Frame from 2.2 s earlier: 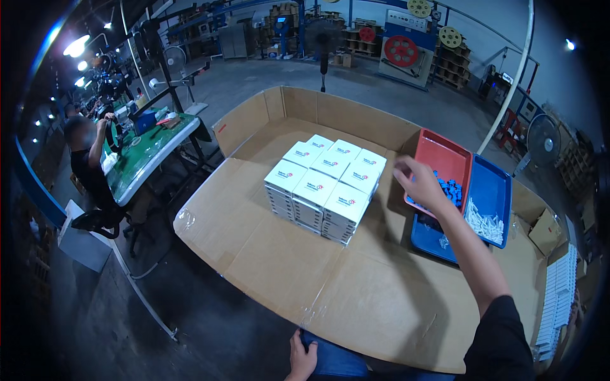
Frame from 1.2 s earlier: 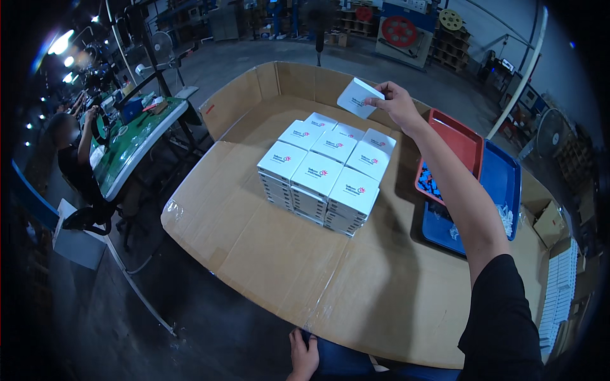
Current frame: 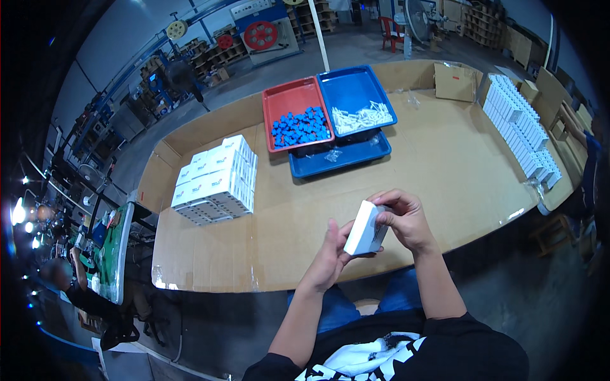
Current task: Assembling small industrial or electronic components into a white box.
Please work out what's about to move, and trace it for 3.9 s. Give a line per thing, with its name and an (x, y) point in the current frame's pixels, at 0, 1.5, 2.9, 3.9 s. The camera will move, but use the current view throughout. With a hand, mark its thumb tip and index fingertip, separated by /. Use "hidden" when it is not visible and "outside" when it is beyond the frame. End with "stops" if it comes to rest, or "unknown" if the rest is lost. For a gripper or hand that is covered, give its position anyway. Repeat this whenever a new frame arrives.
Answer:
small white cardboard box with logo: (367, 229) (370, 253) (353, 252) (357, 256)
left hand: (334, 222)/(365, 222) (357, 248)/(375, 248) (355, 251)/(341, 236) (343, 247)/(361, 247)
right hand: (376, 217)/(375, 199) (370, 279)/(366, 240) (366, 242)/(354, 229) (352, 277)/(352, 236)

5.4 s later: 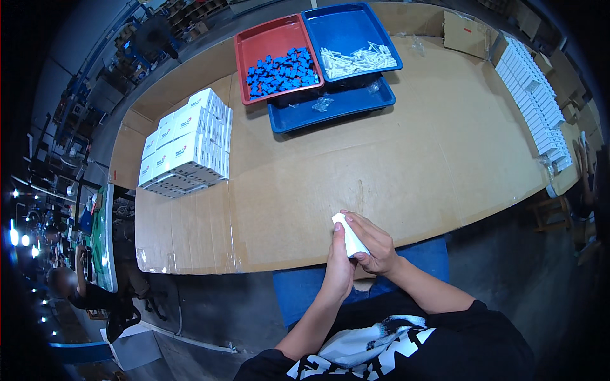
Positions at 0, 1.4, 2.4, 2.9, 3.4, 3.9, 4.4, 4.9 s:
small white cardboard box with logo: (350, 235) (333, 229) (333, 235) (331, 236) (325, 228) (328, 226) (332, 224) (339, 235)
left hand: (333, 224)/(352, 221) (327, 223)/(322, 205) (333, 241)/(325, 210) (331, 243)/(322, 209) (313, 222)/(340, 214) (311, 221)/(322, 204) (332, 227)/(322, 201) (356, 264)/(317, 207)
right hand: (353, 256)/(349, 216) (340, 244)/(337, 214) (346, 251)/(341, 224) (347, 251)/(341, 224) (373, 209)/(366, 213) (363, 216)/(358, 218) (340, 249)/(338, 219) (356, 260)/(348, 222)

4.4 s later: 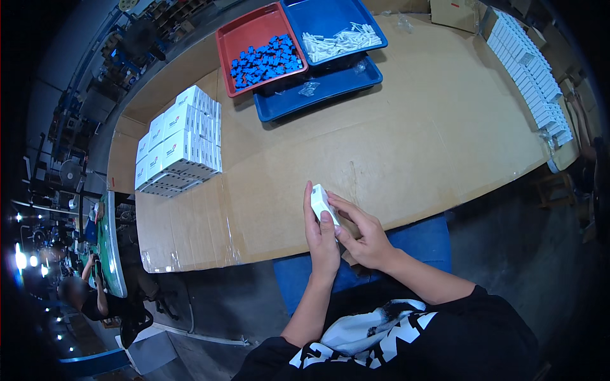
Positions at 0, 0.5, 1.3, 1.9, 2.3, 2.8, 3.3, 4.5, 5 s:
small white cardboard box with logo: (324, 209) (330, 219) (364, 243) (364, 236) (354, 247) (369, 226) (349, 220) stops
left hand: (323, 211)/(312, 185) (349, 248)/(306, 192) (367, 279)/(350, 210) (318, 213)/(355, 202) (319, 212)/(351, 195) (357, 210)/(369, 204) (325, 210)/(347, 203) (327, 213)/(348, 205) (330, 210)/(353, 204)
right hand: (334, 233)/(330, 202) (349, 244)/(339, 205) (384, 196)/(355, 207) (370, 192)/(351, 217) (358, 214)/(341, 233) (376, 197)/(358, 187) (345, 241)/(342, 197) (348, 247)/(339, 205) (359, 240)/(342, 201)

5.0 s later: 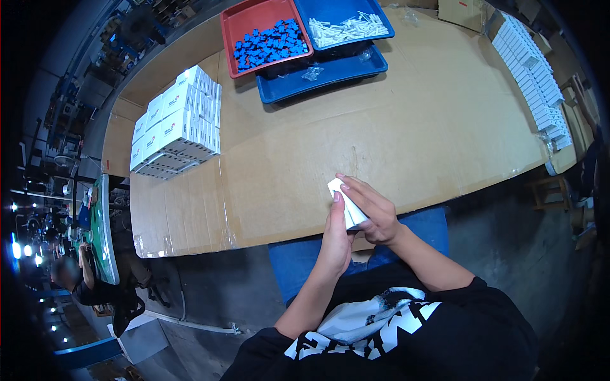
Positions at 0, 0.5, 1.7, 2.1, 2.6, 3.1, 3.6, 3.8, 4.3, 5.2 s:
small white cardboard box with logo: (348, 204) (343, 201) (345, 202) (341, 200) (327, 200) (324, 216) (324, 215) (330, 198) (359, 216) (343, 212)
left hand: (331, 194)/(354, 189) (344, 199)/(325, 176) (331, 199)/(349, 194) (338, 202)/(325, 175) (333, 216)/(310, 175) (320, 233)/(314, 190) (318, 234)/(314, 188) (345, 217)/(306, 177) (337, 201)/(365, 193) (332, 208)/(345, 189)
right hand: (362, 225)/(344, 185) (363, 202)/(347, 164) (360, 218)/(346, 183) (363, 180)/(348, 168) (336, 214)/(330, 188) (329, 225)/(326, 191) (332, 222)/(325, 194) (344, 203)/(333, 188) (355, 244)/(352, 198) (367, 240)/(359, 204)

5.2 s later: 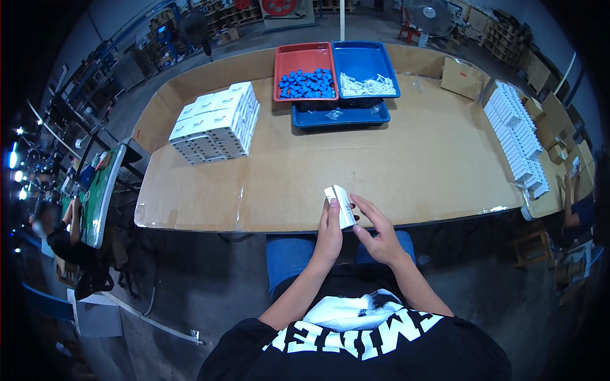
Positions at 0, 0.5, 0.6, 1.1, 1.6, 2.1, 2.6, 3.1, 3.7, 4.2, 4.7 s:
small white cardboard box with logo: (340, 207) (333, 207) (332, 209) (333, 206) (343, 202) (337, 190) (339, 185) (330, 186) (330, 194) (328, 202) (328, 192)
left hand: (333, 202)/(344, 195) (339, 206)/(330, 195) (335, 208)/(328, 197) (332, 204)/(337, 199) (348, 219)/(327, 177) (337, 187)/(332, 173) (338, 188)/(334, 171) (329, 185)/(324, 169) (339, 193)/(324, 176) (323, 204)/(323, 184) (333, 201)/(315, 176)
right hand: (356, 228)/(354, 200) (348, 228)/(345, 207) (345, 229)/(343, 209) (345, 225)/(343, 206) (361, 206)/(353, 200) (342, 208)/(344, 184) (344, 204)/(345, 182) (343, 200)/(339, 184) (334, 198)/(332, 188) (332, 208)/(330, 192) (340, 197)/(335, 188)

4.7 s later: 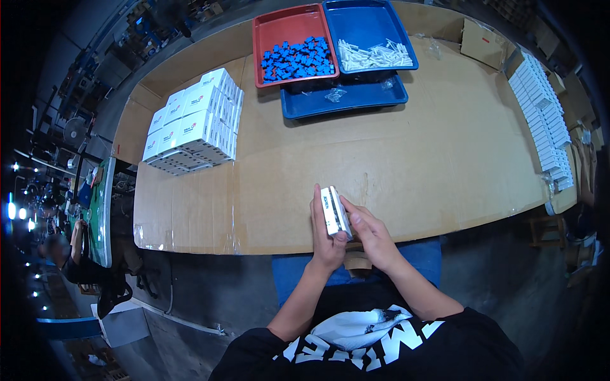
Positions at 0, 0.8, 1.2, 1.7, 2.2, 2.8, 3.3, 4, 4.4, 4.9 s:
small white cardboard box with logo: (335, 211) (356, 233) (359, 213) (335, 215) (338, 215) (336, 218) (346, 215) (336, 218) (336, 222) (343, 231)
left hand: (340, 234)/(317, 188) (331, 213)/(358, 211) (348, 221)/(349, 201) (332, 212)/(333, 201) (339, 214)/(338, 202) (334, 217)/(339, 208) (359, 240)/(331, 186) (324, 225)/(326, 193) (323, 231)/(327, 195) (355, 256)/(329, 198)
right hand: (350, 218)/(343, 200) (348, 259)/(352, 217) (384, 207)/(359, 191) (353, 238)/(348, 212) (353, 235)/(350, 214) (353, 236)/(347, 217) (355, 220)/(348, 207) (343, 242)/(344, 215) (345, 243)/(346, 218) (354, 230)/(341, 217)

